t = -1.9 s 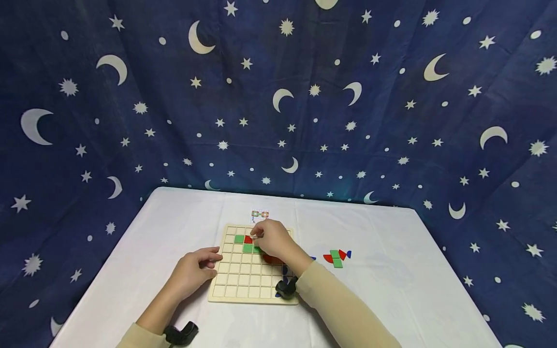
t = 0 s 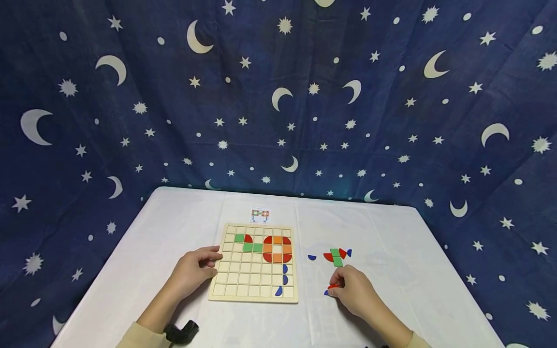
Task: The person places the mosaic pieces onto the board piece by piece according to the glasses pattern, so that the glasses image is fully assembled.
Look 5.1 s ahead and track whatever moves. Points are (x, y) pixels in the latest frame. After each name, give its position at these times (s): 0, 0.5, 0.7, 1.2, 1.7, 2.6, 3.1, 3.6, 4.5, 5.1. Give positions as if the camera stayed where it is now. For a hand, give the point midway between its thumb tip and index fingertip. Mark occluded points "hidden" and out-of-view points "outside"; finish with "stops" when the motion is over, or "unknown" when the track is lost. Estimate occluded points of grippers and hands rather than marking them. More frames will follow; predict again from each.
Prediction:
red quarter-circle tile: (332, 287) (337, 290) (335, 287) (316, 276) (267, 252) (230, 238) stops
right hand: (333, 293) (338, 296) (337, 293) (320, 275) (270, 251) (232, 236) (231, 240) (238, 234) (300, 247) (341, 264)

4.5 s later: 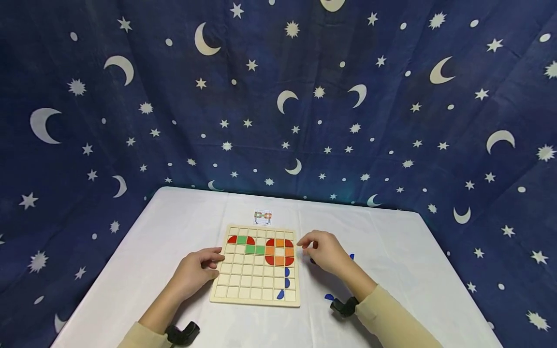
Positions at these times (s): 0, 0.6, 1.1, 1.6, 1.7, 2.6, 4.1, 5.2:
green square tile: (340, 266) (340, 266) (327, 271) (286, 258) (275, 255) (231, 247) stops
right hand: (303, 250) (343, 268) (331, 274) (288, 262) (277, 259) (231, 249) (291, 259) (327, 262)

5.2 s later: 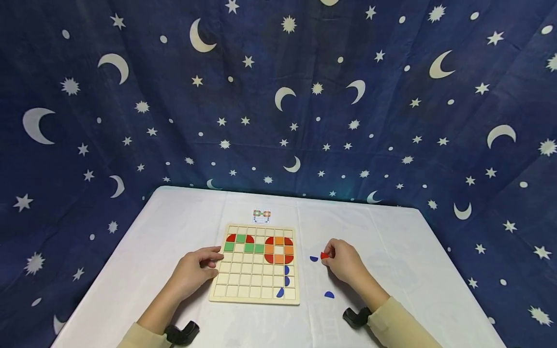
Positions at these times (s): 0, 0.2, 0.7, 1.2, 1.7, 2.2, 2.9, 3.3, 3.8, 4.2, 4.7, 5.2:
red quarter-circle tile: (326, 255) (322, 256) (290, 257) (246, 257) (229, 256) stops
green square tile: (333, 255) (333, 255) (333, 255) (333, 255) (333, 255) (333, 255) (333, 255) (333, 255) (332, 254) (331, 253) (318, 252) (275, 251)
right hand: (326, 260) (323, 260) (293, 257) (249, 256) (232, 255) (230, 258) (248, 255) (278, 256) (323, 256) (333, 256) (321, 253) (278, 249)

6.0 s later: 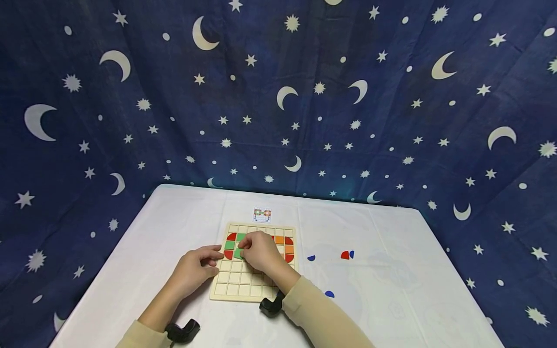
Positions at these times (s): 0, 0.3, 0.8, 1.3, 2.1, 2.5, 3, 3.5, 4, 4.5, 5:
red quarter-circle tile: (346, 255) (346, 255) (346, 255) (346, 255) (346, 255) (345, 255) (332, 251) (295, 250) (274, 251) (259, 254) (249, 255)
right hand: (240, 254) (240, 257) (247, 252) (278, 248) (344, 255) (348, 259) (331, 254) (296, 252) (274, 249) (260, 254) (251, 256)

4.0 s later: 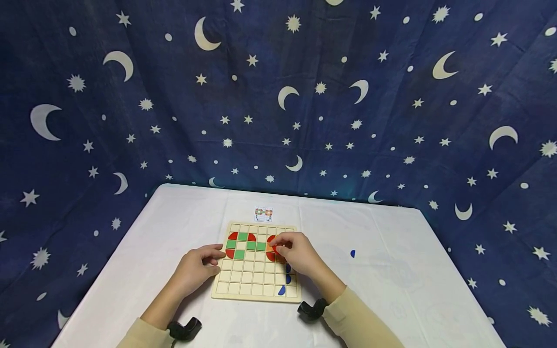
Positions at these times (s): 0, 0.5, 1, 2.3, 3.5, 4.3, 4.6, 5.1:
red quarter-circle tile: (275, 249) (260, 253) (250, 254) stops
right hand: (275, 248) (261, 253) (252, 255) (253, 256) (294, 257) (341, 272) (355, 263) (355, 256)

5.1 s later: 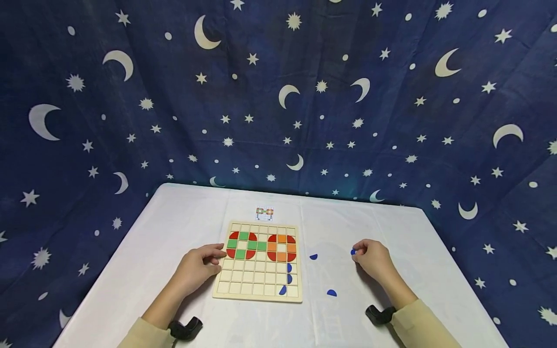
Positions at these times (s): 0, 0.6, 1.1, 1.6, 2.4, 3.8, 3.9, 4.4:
blue semicircle tile: (353, 252) (318, 254) (267, 258) (234, 259) (230, 263) stops
right hand: (356, 256) (321, 258) (267, 262) (234, 263) (231, 266) (315, 266) (318, 263) (312, 260)

